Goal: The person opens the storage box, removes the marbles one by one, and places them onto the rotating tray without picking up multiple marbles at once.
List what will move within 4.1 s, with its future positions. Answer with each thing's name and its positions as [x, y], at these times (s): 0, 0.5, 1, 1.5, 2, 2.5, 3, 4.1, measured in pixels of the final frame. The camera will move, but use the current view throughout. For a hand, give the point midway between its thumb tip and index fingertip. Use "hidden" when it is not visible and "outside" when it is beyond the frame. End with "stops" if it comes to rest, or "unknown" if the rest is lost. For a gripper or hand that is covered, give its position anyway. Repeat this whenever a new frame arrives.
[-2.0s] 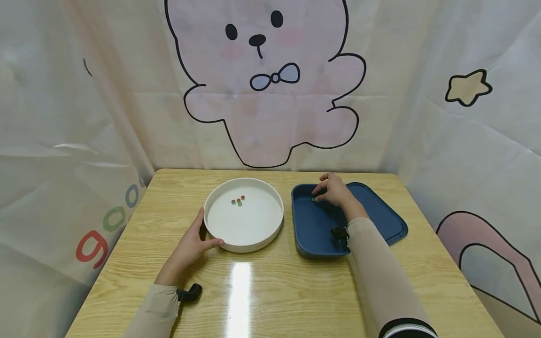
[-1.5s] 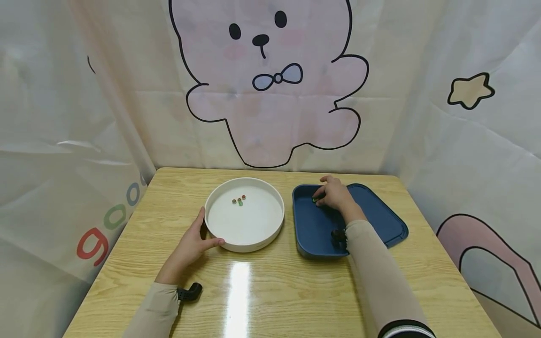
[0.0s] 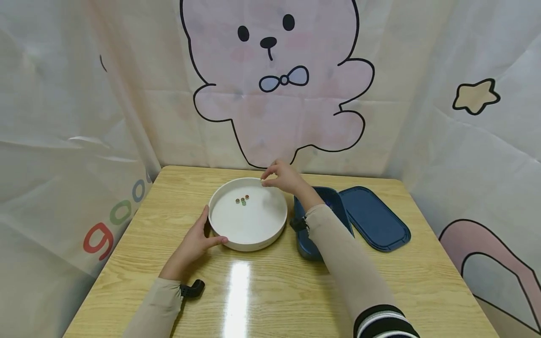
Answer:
pale green marble: [262, 181] [253, 193] [250, 203] stops
yellow marble: [321, 201] [321, 201] [321, 201] [321, 201] [321, 201] [321, 200] [320, 201] [291, 172]
right hand: [265, 183] [255, 193] [273, 179] [315, 180] [325, 192] [324, 200] [325, 205] [294, 174]

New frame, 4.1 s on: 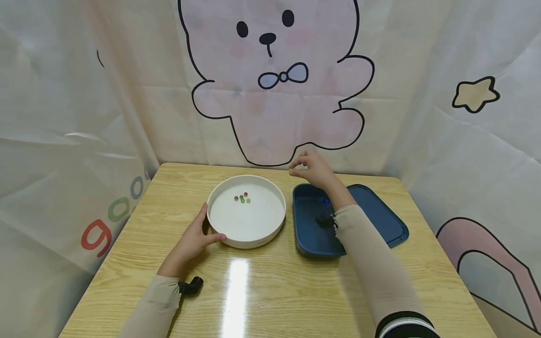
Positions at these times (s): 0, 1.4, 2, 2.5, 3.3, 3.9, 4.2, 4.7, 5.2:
yellow marble: [290, 170] [244, 186] [245, 194] [250, 202] stops
blue marble: [325, 202] [325, 202] [325, 202] hidden hidden hidden [323, 202] [325, 200] [324, 183]
right hand: [293, 172] [247, 185] [249, 190] [280, 167] [323, 183] [325, 198] [326, 201] [328, 204] [326, 183]

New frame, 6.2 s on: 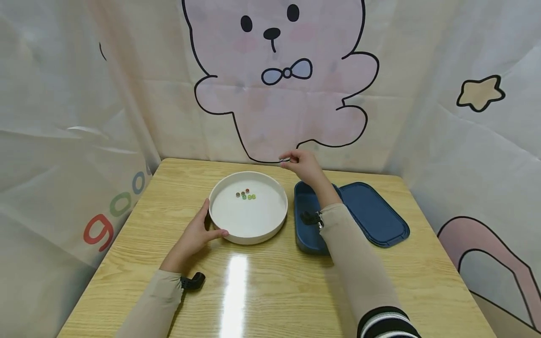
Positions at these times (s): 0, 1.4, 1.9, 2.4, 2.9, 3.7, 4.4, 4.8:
blue marble: [281, 161] [262, 198] stops
right hand: [282, 161] [251, 180] [277, 167] [307, 169] [326, 178] [331, 194] [332, 199] [332, 202]

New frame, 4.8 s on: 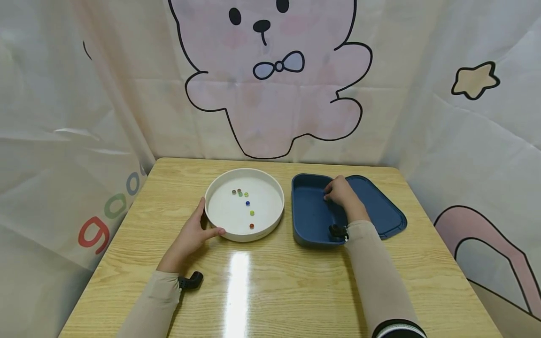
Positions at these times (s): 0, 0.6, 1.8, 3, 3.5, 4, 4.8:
blue marble: [325, 198] [324, 197] [303, 164] [244, 181] [247, 192] stops
right hand: [328, 196] [327, 197] [306, 163] [247, 182] [260, 169] [294, 167] [322, 178]

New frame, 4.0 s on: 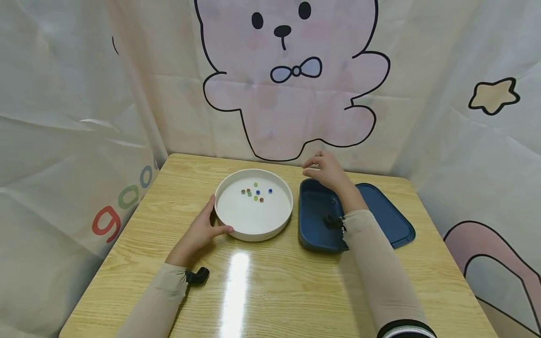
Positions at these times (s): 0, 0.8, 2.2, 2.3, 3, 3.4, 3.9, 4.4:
dark green marble: hidden hidden [331, 200] [332, 200] [330, 186] [329, 179] [315, 171] [302, 169]
right hand: [307, 170] [333, 183] [335, 200] [336, 201] [335, 187] [332, 179] [319, 174] [305, 171]

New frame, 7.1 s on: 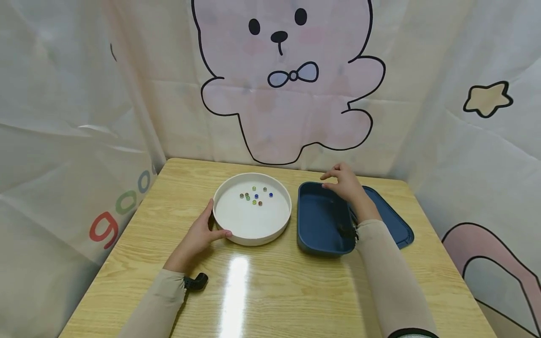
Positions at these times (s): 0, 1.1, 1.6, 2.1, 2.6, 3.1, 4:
clear glass marble: hidden [332, 204] [332, 201] [332, 192] [321, 179] [287, 170] [253, 177]
right hand: [326, 183] [334, 203] [336, 206] [336, 193] [324, 179] [289, 170] [255, 178]

